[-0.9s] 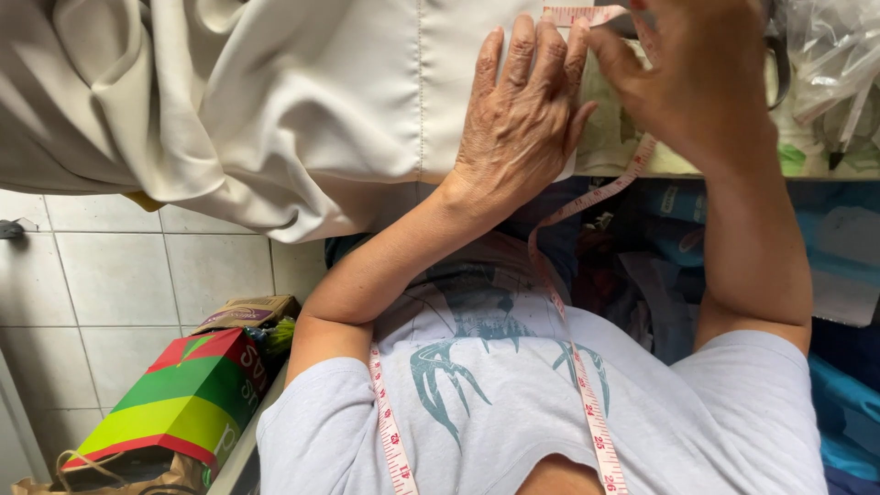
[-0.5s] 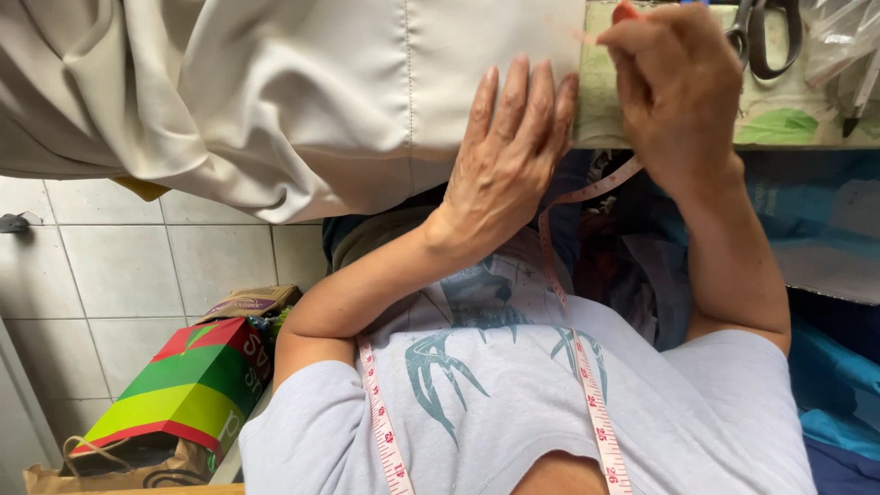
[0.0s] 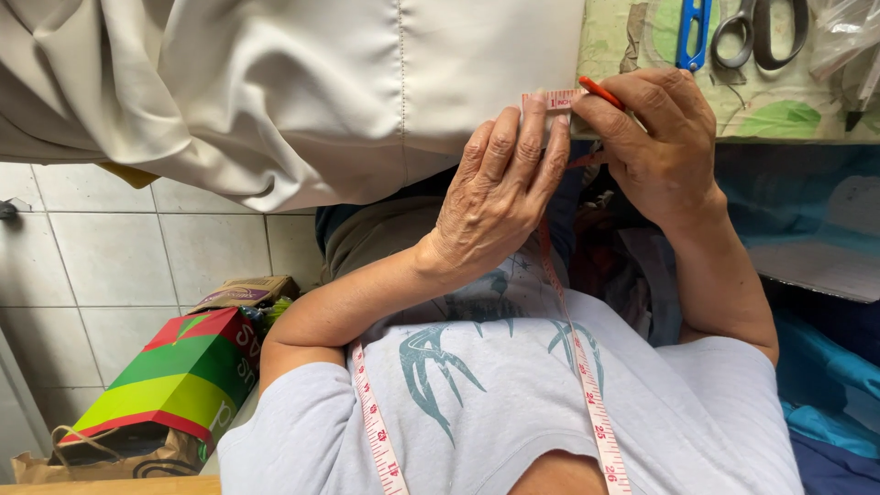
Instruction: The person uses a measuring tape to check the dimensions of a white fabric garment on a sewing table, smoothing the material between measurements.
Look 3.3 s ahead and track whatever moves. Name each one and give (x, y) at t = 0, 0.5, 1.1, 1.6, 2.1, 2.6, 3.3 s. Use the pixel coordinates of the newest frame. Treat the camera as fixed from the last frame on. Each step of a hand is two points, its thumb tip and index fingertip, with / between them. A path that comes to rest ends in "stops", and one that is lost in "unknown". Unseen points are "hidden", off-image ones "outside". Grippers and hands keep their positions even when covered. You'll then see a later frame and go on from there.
pink and white measuring tape: (567, 162) (570, 160) (584, 157) (536, 244) (537, 246) (568, 229) (568, 229)
orange tailor's chalk: (601, 92) (616, 93) (653, 55) (552, 73) (574, 50) outside outside
left hand: (538, 152)/(561, 117) (538, 153)/(564, 110) (539, 155)/(561, 112) (541, 154)/(552, 113) (544, 159)/(560, 109) (482, 88)/(514, 56) (454, 30)/outside
right hand: (602, 97)/(577, 94) (605, 97)/(592, 97) (631, 81)/(630, 81) (543, 74)/(535, 70) (551, 45)/(540, 49) outside (528, 76)/outside

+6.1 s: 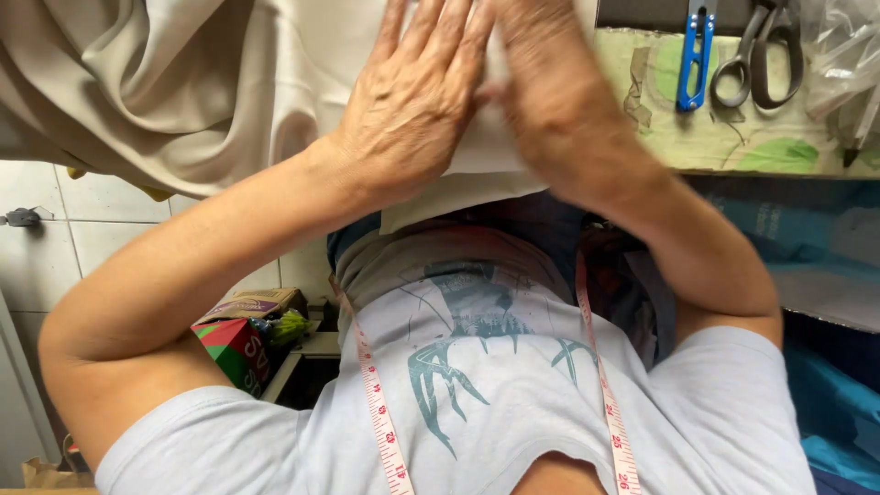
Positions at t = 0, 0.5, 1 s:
white fabric garment: (303, 89) (341, 133) (330, 125)
right hand: (474, 79)/outside (538, 200)/(570, 135) (491, 212)/(491, 193)

